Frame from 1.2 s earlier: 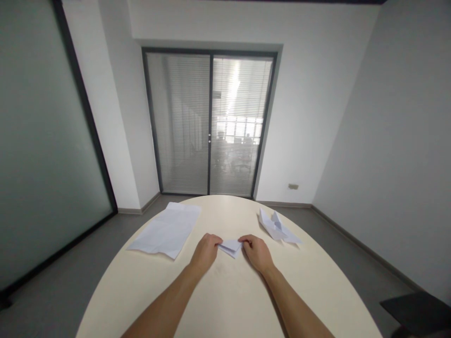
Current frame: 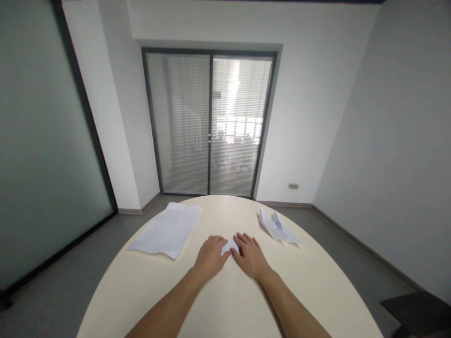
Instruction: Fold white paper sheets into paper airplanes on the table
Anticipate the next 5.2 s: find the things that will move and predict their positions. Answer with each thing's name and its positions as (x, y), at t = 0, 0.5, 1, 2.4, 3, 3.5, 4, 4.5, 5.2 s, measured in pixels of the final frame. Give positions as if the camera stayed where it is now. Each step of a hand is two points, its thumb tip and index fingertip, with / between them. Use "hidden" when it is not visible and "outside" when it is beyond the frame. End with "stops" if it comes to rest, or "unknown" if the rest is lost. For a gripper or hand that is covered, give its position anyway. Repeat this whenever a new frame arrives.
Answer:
folded white paper boat: (230, 246) (229, 245) (229, 245) (231, 236) (229, 240) stops
left hand: (229, 251)/(230, 244) (226, 252)/(226, 241) (223, 242)/(229, 236) (219, 239)/(224, 236) (221, 247)/(223, 241) (221, 246)/(223, 239) (218, 244)/(224, 233) (217, 240)/(220, 234) (223, 246)/(224, 241)
right hand: (233, 249)/(232, 237) (236, 247)/(235, 236) (238, 240)/(235, 237) (241, 238)/(238, 233) (236, 245)/(235, 238) (236, 245)/(234, 237) (241, 243)/(236, 237) (240, 243)/(234, 237) (234, 247)/(231, 245)

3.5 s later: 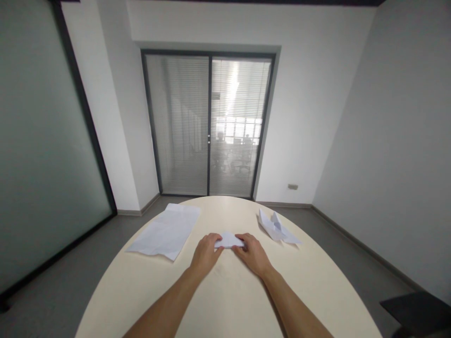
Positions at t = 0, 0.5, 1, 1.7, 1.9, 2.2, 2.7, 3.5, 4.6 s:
left hand: (220, 247)/(222, 240) (218, 245)/(223, 234) (217, 241)/(219, 235) (222, 247)/(223, 242) (224, 247)/(224, 242) (223, 243)/(221, 230) (225, 243)/(228, 233) (229, 253)/(235, 245) (225, 247)/(226, 242)
right hand: (235, 246)/(234, 237) (240, 244)/(235, 237) (240, 244)/(233, 238) (233, 248)/(231, 246) (232, 247)/(230, 246) (236, 241)/(232, 243) (240, 238)/(234, 233) (239, 239)/(235, 236) (234, 243)/(232, 237)

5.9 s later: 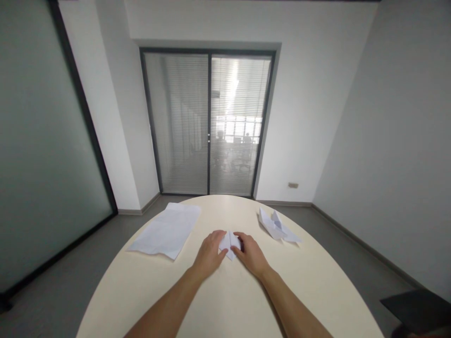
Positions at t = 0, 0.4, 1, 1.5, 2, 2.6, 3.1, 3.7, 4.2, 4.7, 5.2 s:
folded white paper boat: (230, 244) (228, 246) (228, 246) (227, 245) (228, 244) (227, 247) (226, 247) (227, 248) (226, 242) (226, 233) (227, 233)
left hand: (225, 249)/(228, 236) (229, 253)/(231, 243) (230, 252)/(229, 242) (227, 253)/(228, 238) (226, 244)/(230, 232) (224, 237)/(228, 238) (223, 237)/(226, 239) (222, 237)/(226, 238) (214, 229)/(215, 231) unknown
right hand: (234, 248)/(233, 235) (232, 248)/(225, 246) (232, 253)/(227, 243) (233, 252)/(228, 237) (235, 240)/(231, 232) (233, 243)/(225, 235) (231, 245)/(227, 240) (232, 242)/(229, 241) (240, 236)/(238, 237) (248, 230)/(246, 231) (250, 229)/(249, 230)

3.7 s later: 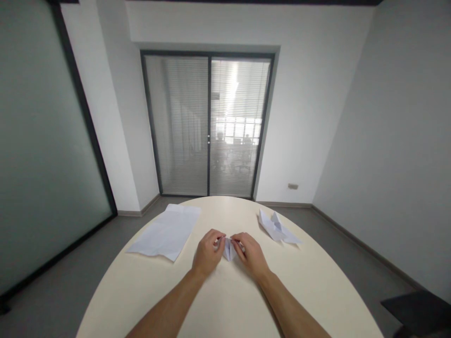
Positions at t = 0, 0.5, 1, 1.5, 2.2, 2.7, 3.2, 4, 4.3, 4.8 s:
folded white paper boat: (228, 249) (227, 243) (227, 233) (228, 234) (230, 242) (229, 246) (226, 245) stops
left hand: (224, 238)/(227, 239) (215, 230)/(216, 232) unknown
right hand: (234, 243)/(230, 242) (241, 237)/(239, 238) (249, 231)/(247, 232) (251, 230)/(250, 231) (250, 238)/(248, 235) (236, 247)/(228, 242) (236, 247)/(230, 245) (235, 251)/(230, 243) (232, 256)/(226, 246) (233, 257)/(227, 251)

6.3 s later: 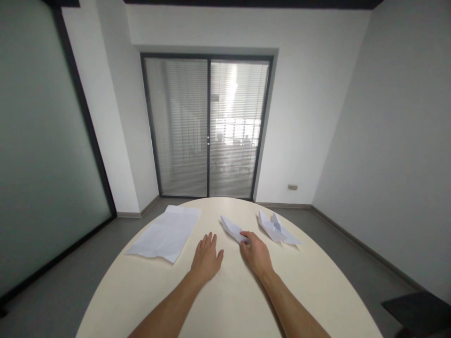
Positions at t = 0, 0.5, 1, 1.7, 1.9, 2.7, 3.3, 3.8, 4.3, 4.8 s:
folded white paper boat: (235, 232) (251, 225) (253, 226) (256, 226) (255, 226) (251, 226) (253, 228) (253, 225) stops
right hand: (245, 243)/(240, 233) (257, 243)/(250, 228) (260, 240)/(254, 230) (265, 240)/(257, 229) (263, 238)/(258, 230) (264, 241)/(259, 231) (262, 235)/(263, 234) (259, 235)/(258, 231) (254, 241)/(254, 234) (256, 241)/(256, 232)

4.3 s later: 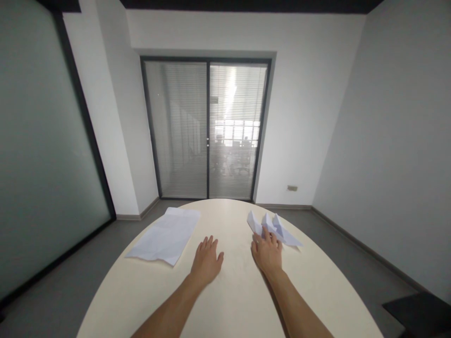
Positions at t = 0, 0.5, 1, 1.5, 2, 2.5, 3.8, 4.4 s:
flat white paper sheet: (166, 236) (166, 236) (169, 236) (211, 243) (226, 255) (243, 272) (227, 265) (231, 266)
right hand: (256, 242)/(255, 236) (257, 242)/(257, 234) (253, 241)/(251, 231) (244, 243)/(239, 238) (239, 253)/(238, 253) (230, 254)/(227, 243) (230, 249)/(235, 236) (236, 251)/(243, 236)

